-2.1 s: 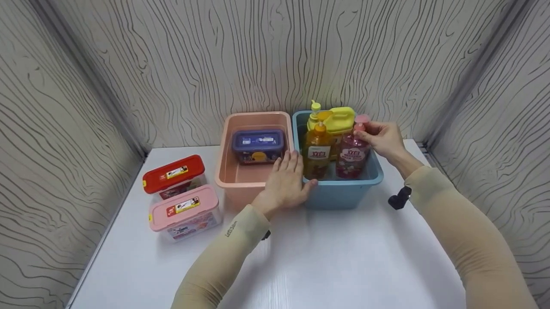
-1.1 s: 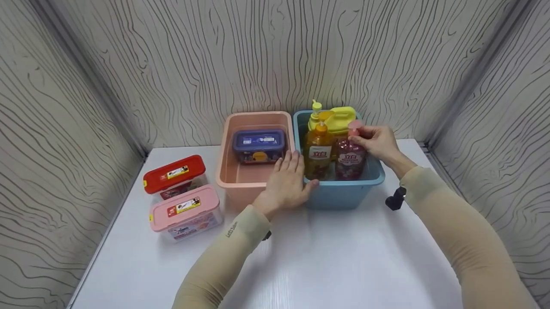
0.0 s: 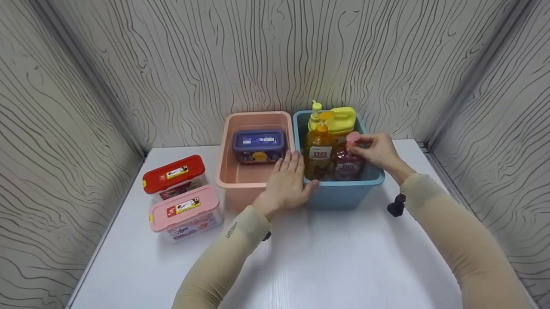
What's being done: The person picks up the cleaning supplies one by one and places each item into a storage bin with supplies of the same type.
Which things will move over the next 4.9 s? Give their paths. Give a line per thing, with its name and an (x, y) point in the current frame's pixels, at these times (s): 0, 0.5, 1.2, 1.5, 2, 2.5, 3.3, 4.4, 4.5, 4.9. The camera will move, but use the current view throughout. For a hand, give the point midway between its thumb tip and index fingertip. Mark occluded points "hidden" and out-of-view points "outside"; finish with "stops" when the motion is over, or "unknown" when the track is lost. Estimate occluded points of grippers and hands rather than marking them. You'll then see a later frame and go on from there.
right hand: (355, 152) (359, 151) (362, 147) (349, 153) (323, 166) (306, 172) (298, 174) (291, 175) (291, 175) unknown

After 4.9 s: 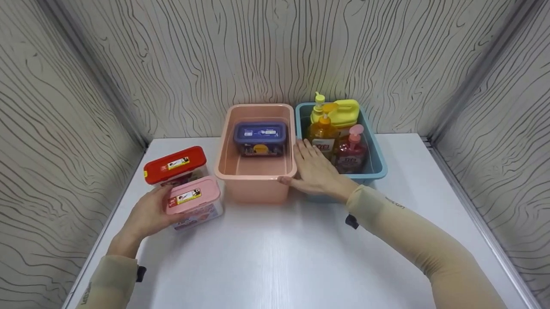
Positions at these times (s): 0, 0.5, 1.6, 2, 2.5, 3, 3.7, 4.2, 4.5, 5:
pink-lidded detergent box: (190, 204) (190, 204) (189, 205) (187, 206) (183, 204) (183, 202) (184, 185) (193, 166) (200, 155) (217, 144)
left hand: (192, 206) (190, 209) (199, 210) (197, 211) (191, 209) (188, 207) (187, 189) (196, 169) (203, 157) (221, 145)

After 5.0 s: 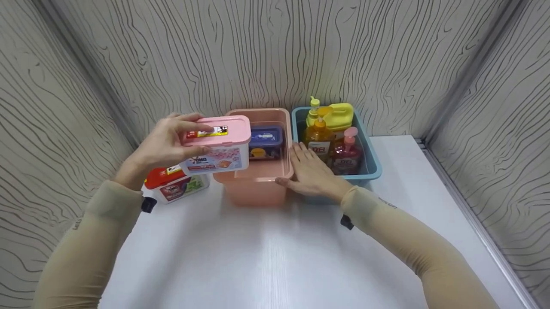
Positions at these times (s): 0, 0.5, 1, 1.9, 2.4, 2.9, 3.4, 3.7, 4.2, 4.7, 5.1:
pink-lidded detergent box: (215, 145) (230, 138) (242, 135) (254, 142) (255, 146) (254, 147) (254, 151) (256, 153) (259, 151) (258, 151) (257, 158)
left hand: (219, 148) (236, 142) (248, 140) (260, 147) (261, 150) (260, 152) (261, 154) (263, 156) (266, 154) (266, 154) (266, 163)

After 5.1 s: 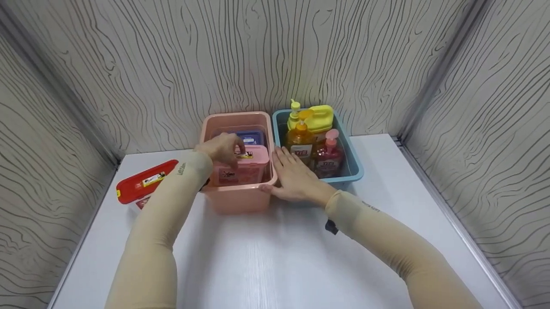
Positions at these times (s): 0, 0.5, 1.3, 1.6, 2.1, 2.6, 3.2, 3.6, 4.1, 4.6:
red-lidded detergent box: (149, 185) (149, 185) (149, 185) (149, 185) (149, 185) (149, 185) (149, 185) (149, 185) (150, 196) (149, 196)
left hand: (248, 168) (245, 164) (229, 155) (223, 155) (209, 157) (190, 165) (174, 178) (171, 184) (167, 190) (169, 189)

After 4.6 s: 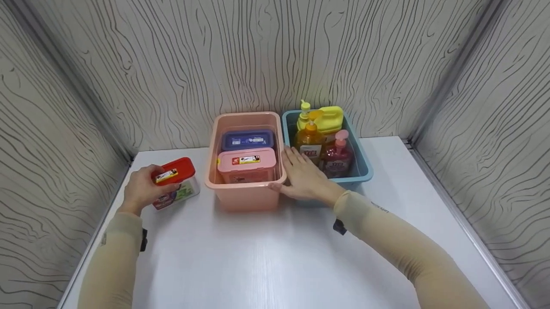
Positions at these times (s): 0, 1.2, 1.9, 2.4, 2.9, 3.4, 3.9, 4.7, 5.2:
red-lidded detergent box: (168, 184) (170, 184) (169, 181) (166, 173) (166, 165) (168, 157) (173, 150) (188, 141) (198, 142)
left hand: (180, 185) (180, 187) (180, 183) (174, 177) (173, 167) (174, 159) (179, 150) (193, 142) (204, 142)

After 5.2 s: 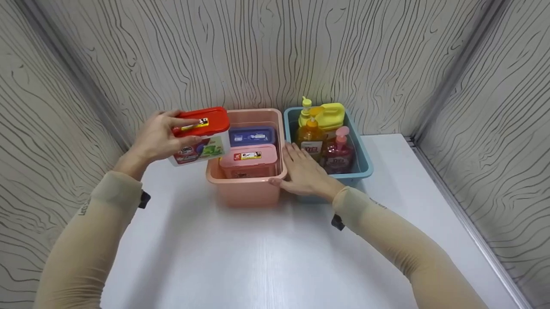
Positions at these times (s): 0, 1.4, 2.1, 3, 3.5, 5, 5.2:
red-lidded detergent box: (198, 136) (232, 138) (240, 145) (250, 154) (251, 157) (253, 162) (253, 162)
left hand: (206, 137) (239, 140) (248, 147) (259, 158) (261, 163) (262, 173) (261, 174)

